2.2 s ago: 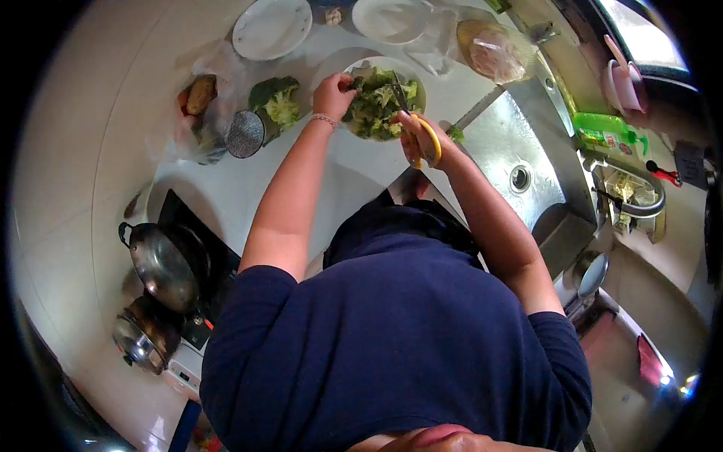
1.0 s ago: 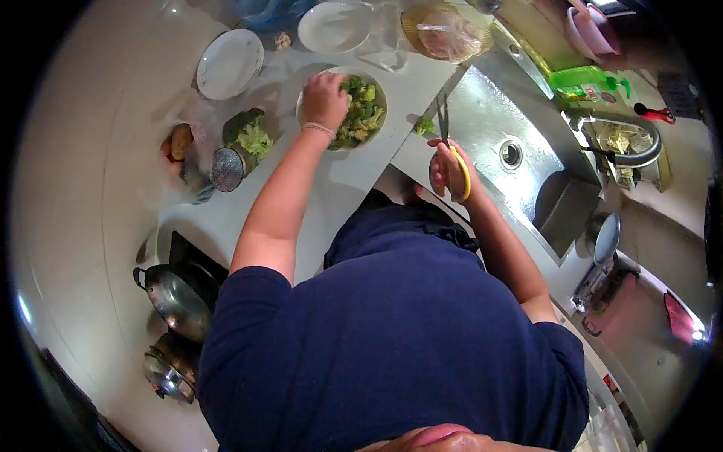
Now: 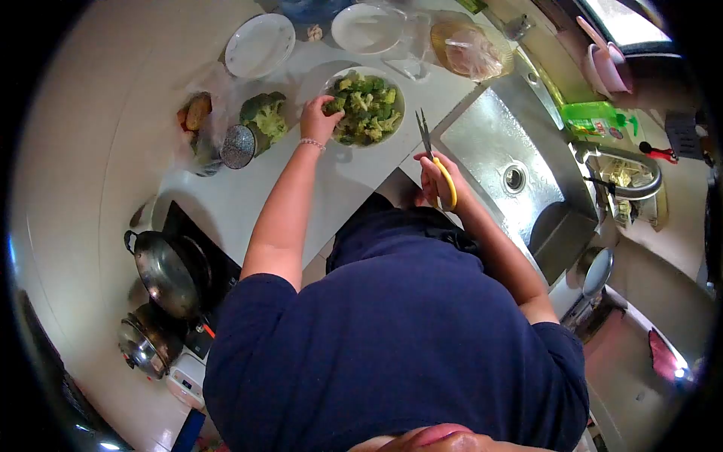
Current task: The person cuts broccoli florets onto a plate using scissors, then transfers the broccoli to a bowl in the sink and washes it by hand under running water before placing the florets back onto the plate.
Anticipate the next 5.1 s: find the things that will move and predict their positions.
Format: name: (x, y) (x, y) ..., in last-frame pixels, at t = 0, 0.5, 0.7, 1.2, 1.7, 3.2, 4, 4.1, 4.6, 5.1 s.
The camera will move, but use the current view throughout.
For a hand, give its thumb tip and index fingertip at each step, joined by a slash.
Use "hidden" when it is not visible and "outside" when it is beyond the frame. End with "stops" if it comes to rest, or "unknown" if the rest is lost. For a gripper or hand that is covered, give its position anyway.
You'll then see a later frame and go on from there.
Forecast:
yellow-handled kitchen scissors: (434, 162) (443, 173) (444, 177) (423, 161) (391, 136) (379, 135) stops
medium broccoli floret: hidden hidden (369, 106) (350, 110) (362, 112) (353, 114) (346, 99) (349, 99) (356, 102) (357, 98)
left hand: (339, 114)/(331, 102) (389, 118)/(387, 106) (376, 109)/(373, 96) (351, 96)/(350, 90) (352, 110)/(351, 102) (353, 104)/(343, 104) (340, 104)/(336, 95) (343, 105)/(339, 94) (350, 107)/(342, 99) (351, 102)/(344, 95)
right hand: (423, 159)/(418, 160) (432, 171)/(427, 172) (434, 174)/(429, 174) (411, 161)/(408, 163) (377, 137)/(390, 151) (364, 134)/(372, 148) (370, 129)/(370, 146) (368, 131)/(371, 147) (362, 134)/(374, 146) (359, 129)/(370, 148)

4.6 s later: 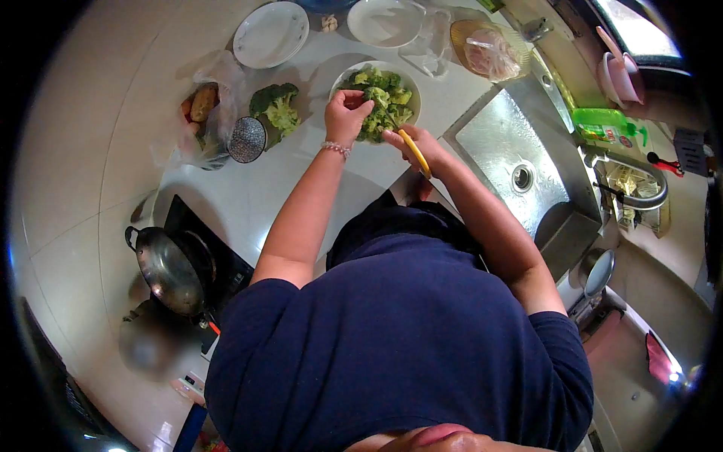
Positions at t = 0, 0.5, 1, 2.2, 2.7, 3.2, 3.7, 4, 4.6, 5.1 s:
yellow-handled kitchen scissors: (402, 134) (398, 134) (405, 134) (400, 128) (407, 129) (403, 138) (393, 133) (393, 133) (409, 125) (440, 138)
medium broccoli floret: (376, 98) (377, 95) (369, 95) (373, 108) (366, 97) (371, 93) (374, 104) (374, 106) (359, 99) hidden
left hand: (369, 103)/(361, 95) (371, 98)/(364, 91) (362, 97)/(358, 92) (372, 103)/(368, 97) (359, 98)/(357, 87) (362, 91)/(357, 90) (368, 99)/(363, 98) (365, 101)/(362, 101) (356, 95)/(351, 92) (379, 87)/(381, 74)
right hand: (384, 134)/(394, 146) (382, 128)/(391, 147) (398, 128)/(392, 148) (387, 123)/(391, 140) (393, 126)/(401, 142) (389, 137)/(396, 152) (378, 130)/(388, 148) (377, 131)/(388, 148) (407, 116)/(391, 135) (436, 132)/(423, 141)

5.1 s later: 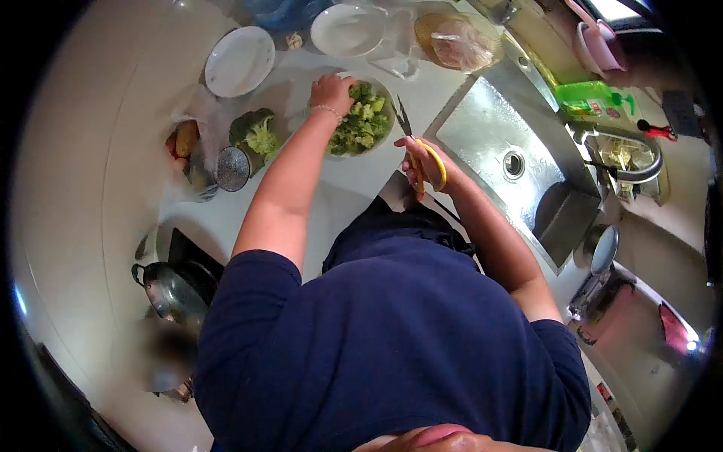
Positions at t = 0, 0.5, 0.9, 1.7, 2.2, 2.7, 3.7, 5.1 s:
yellow-handled kitchen scissors: (415, 142) (406, 122) (385, 105) (378, 143) (376, 142) (371, 138) (376, 128) (368, 137)
large broccoli floret: (355, 90) (346, 106) (356, 108) (337, 103) (341, 102) (337, 101) (323, 106) (333, 102)
left hand: (349, 98)/(350, 85) (330, 99)/(346, 99) (345, 109)/(346, 102) (345, 109)/(327, 95) (348, 108)/(329, 101) (344, 106)/(331, 102) (319, 111)/(313, 98) (335, 110)/(320, 103)
right hand: (409, 137)/(398, 148) (386, 131)/(392, 119) (361, 115)/(371, 98) (362, 149)/(368, 155) (362, 143)/(377, 159) (356, 139)/(363, 152) (361, 123)/(360, 137) (349, 142)/(366, 150)

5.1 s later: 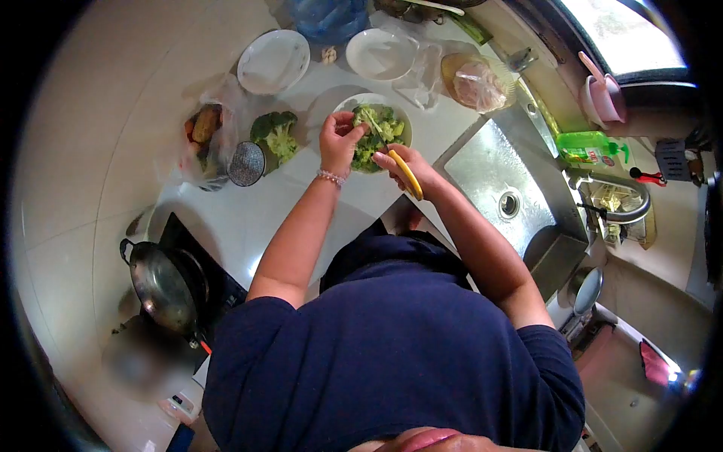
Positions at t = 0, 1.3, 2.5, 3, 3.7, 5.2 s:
yellow-handled kitchen scissors: (392, 155) (398, 153) (391, 160) (385, 158) (402, 154) (418, 174)
large broccoli floret: (364, 118) (354, 124) (370, 122) (367, 128) (351, 133) (359, 126)
left hand: (365, 125)/(352, 116) (350, 131)/(345, 118) (365, 126)/(360, 120) (363, 129)/(359, 128) (353, 135)/(346, 133) (349, 117)/(349, 114)
right hand: (375, 155)/(387, 166) (383, 152)/(384, 161) (377, 163)/(381, 165) (371, 159)/(378, 171) (393, 148)/(390, 165) (405, 175)/(403, 174)

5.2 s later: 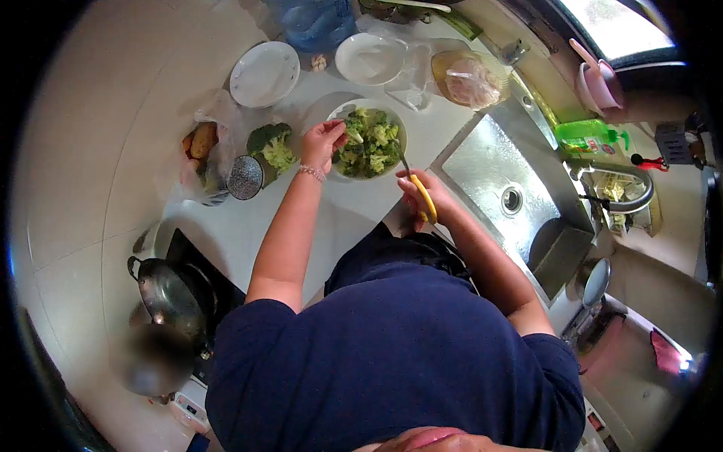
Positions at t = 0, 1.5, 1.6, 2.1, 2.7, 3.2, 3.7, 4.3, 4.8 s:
yellow-handled kitchen scissors: (412, 177) (384, 162) (390, 157) (398, 163) (389, 172) (384, 172) (387, 170) (382, 164) (385, 162)
left hand: (340, 125)/(340, 121) (343, 136)/(343, 137) (341, 133)/(339, 132) (348, 134)/(341, 124) (342, 135)/(340, 127) (347, 135)/(345, 125) (354, 138)/(349, 129) (349, 137)/(345, 132) (338, 136)/(338, 135)
right hand: (399, 180)/(398, 179) (373, 157)/(371, 170) (380, 155)/(380, 170) (386, 164)/(389, 176) (371, 176)/(378, 178) (371, 179)/(378, 174) (372, 174)/(375, 174) (367, 168)/(372, 165) (381, 151)/(369, 174)

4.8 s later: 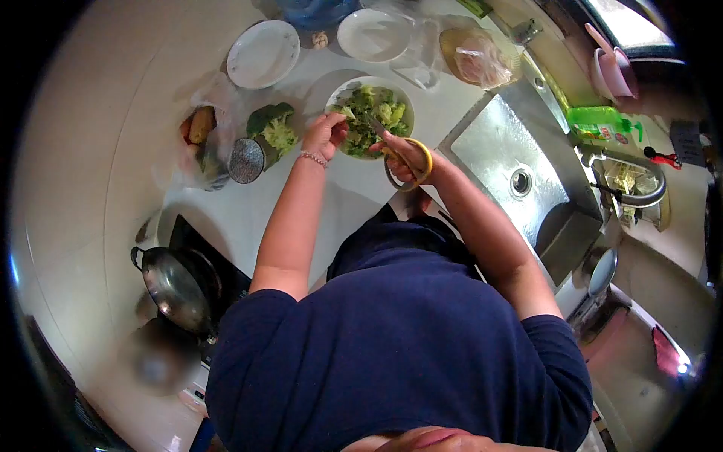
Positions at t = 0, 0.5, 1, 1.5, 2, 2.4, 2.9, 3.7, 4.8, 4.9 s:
yellow-handled kitchen scissors: (392, 144) (416, 141) (411, 152) (433, 160) (439, 168) (437, 171) (433, 170) (430, 175) (441, 176) (437, 173)
left hand: (342, 116)/(342, 114) (339, 125)/(328, 111) (344, 132)/(334, 111) (375, 131)/(376, 111) (356, 115)/(363, 97) (356, 124)/(363, 102) (343, 107)/(339, 99) (356, 127)/(354, 113) (396, 103)/(396, 89) (386, 104)/(384, 95)
right hand: (388, 132)/(374, 155) (408, 139)/(404, 151) (404, 151)/(399, 159) (426, 161)/(416, 162) (432, 167)/(421, 167) (431, 171)/(421, 170) (425, 171)/(416, 170) (422, 177)/(414, 176) (433, 176)/(424, 176) (428, 172)/(420, 172)

